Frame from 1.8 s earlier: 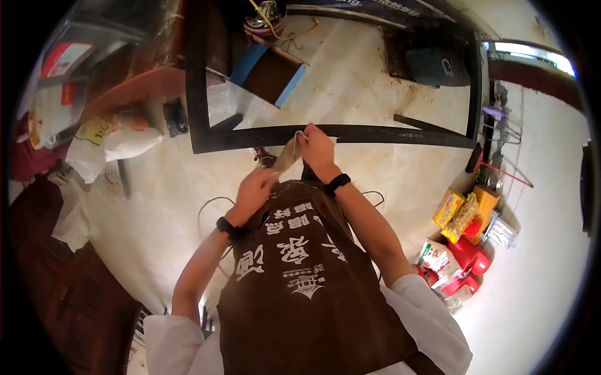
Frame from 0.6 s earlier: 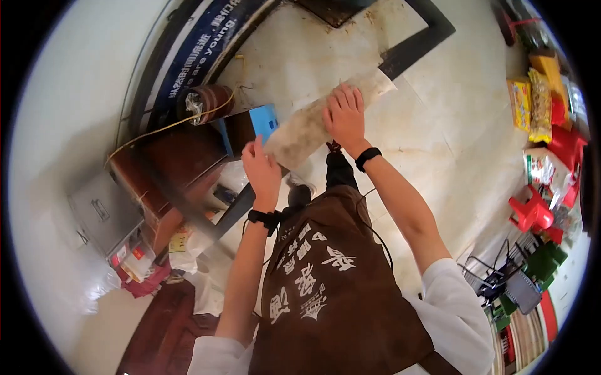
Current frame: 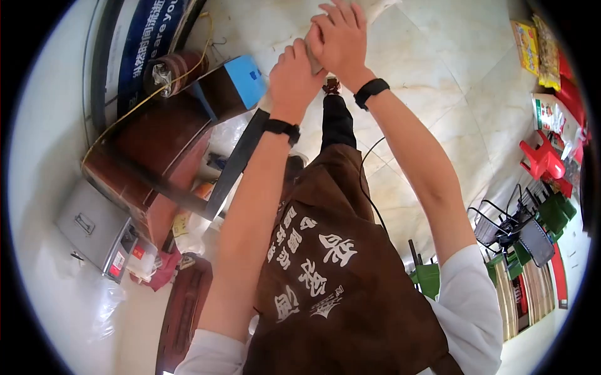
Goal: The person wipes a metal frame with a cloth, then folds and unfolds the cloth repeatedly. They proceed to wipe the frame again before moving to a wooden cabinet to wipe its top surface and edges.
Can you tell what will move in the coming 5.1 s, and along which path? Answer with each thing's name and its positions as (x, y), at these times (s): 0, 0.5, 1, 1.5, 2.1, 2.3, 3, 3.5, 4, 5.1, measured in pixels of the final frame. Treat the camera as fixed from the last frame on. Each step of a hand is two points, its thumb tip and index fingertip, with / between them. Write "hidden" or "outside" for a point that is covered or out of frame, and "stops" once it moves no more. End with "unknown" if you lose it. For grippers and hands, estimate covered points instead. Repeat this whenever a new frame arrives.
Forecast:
dirty beige cloth: (315, 58) (249, 140) (234, 164) (297, 71) (355, 7) (353, 7) (299, 73) (219, 201) (241, 233) (276, 285)
left hand: (325, 66)/(305, 43) (252, 156)/(234, 140) (234, 186)/(217, 173) (292, 101)/(270, 83) (341, 45)/(319, 25) (342, 48)/(317, 28) (308, 88)/(284, 72) (219, 208)/(205, 200) (235, 244)/(231, 234) (276, 286)/(276, 281)
right hand: (318, 23)/(321, 10) (239, 133)/(241, 121) (223, 186)/(220, 174) (283, 93)/(279, 77) (347, 18)/(346, 3) (347, 20)/(345, 4) (315, 64)/(318, 38) (240, 219)/(229, 201) (252, 225)/(237, 206) (270, 285)/(265, 283)

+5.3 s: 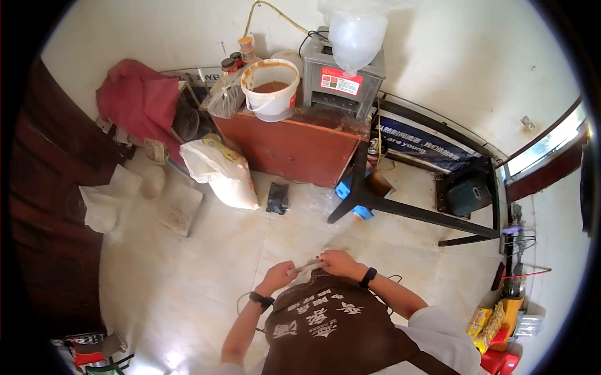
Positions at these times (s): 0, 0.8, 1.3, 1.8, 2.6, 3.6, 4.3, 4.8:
dirty beige cloth: (308, 267) (251, 177) (208, 134) (216, 128) (217, 124) (225, 125) (227, 140) (227, 134)
left hand: (298, 272)/(293, 269) (240, 173)/(241, 171) (199, 131)/(203, 128) (214, 122)/(210, 117) (212, 124)/(209, 119) (217, 125)/(210, 122) (225, 141)/(220, 136) (226, 135)/(219, 135)
right hand: (324, 266)/(322, 260) (257, 183)/(261, 181) (217, 147)/(220, 147) (229, 141)/(230, 142) (228, 142)/(228, 143) (236, 143)/(237, 143) (231, 144)/(232, 146) (237, 140)/(237, 138)

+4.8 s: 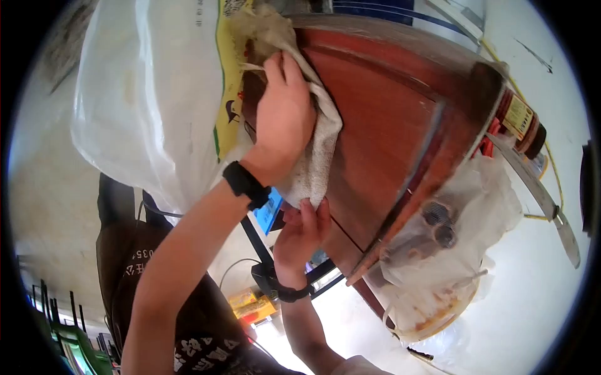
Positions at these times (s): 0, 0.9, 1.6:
dirty beige cloth: (308, 108) (289, 311) (259, 374)
left hand: (300, 88)/(289, 55) (285, 287)/(284, 270) outside
right hand: (305, 199)/(310, 191) (307, 322)/(306, 312) (273, 366)/(275, 362)

